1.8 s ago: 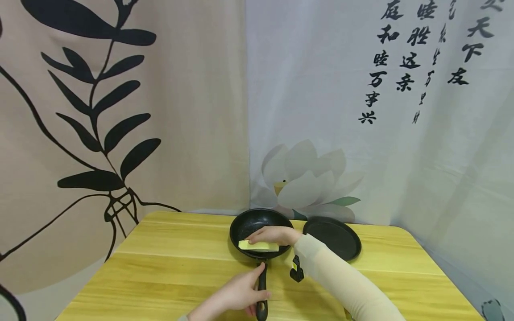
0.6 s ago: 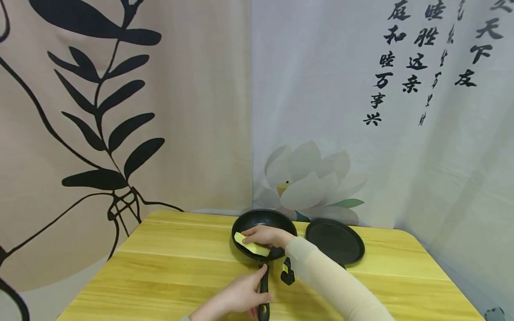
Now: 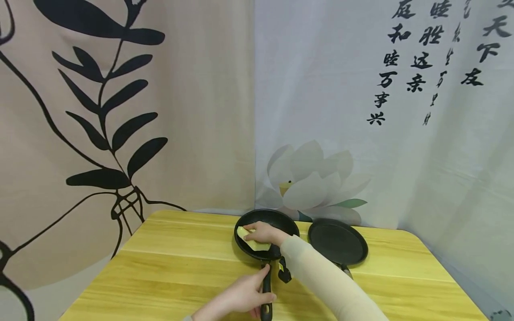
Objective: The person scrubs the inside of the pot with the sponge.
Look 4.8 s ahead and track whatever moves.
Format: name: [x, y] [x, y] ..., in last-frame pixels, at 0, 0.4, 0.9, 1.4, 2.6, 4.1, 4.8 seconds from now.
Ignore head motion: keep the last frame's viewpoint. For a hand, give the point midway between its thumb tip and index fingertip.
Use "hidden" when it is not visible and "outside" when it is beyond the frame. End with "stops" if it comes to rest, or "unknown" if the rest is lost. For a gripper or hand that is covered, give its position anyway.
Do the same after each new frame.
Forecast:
yellow sponge: [253, 240] [253, 241] [255, 240] [258, 237] [273, 236] [266, 243] [257, 242]
right hand: [238, 233] [240, 235] [242, 238] [245, 237] [260, 233] [255, 246] [244, 243]

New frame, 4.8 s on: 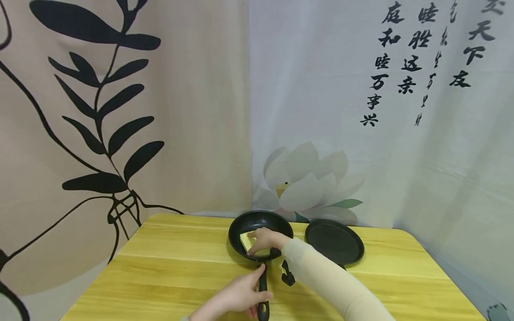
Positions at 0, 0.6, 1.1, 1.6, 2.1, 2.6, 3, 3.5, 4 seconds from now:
yellow sponge: [255, 243] [250, 240] [251, 239] [253, 236] [261, 236] [264, 237] [264, 234] [270, 222] [282, 212]
right hand: [242, 244] [236, 239] [238, 238] [241, 235] [249, 233] [252, 236] [254, 234] [262, 220] [275, 211]

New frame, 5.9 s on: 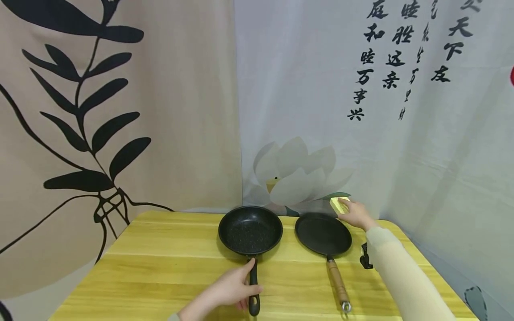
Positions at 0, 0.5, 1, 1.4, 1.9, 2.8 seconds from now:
yellow sponge: [341, 209] [359, 220] [366, 227] [366, 231] stops
right hand: [334, 207] [350, 219] [357, 225] [357, 227] [357, 231] [357, 233]

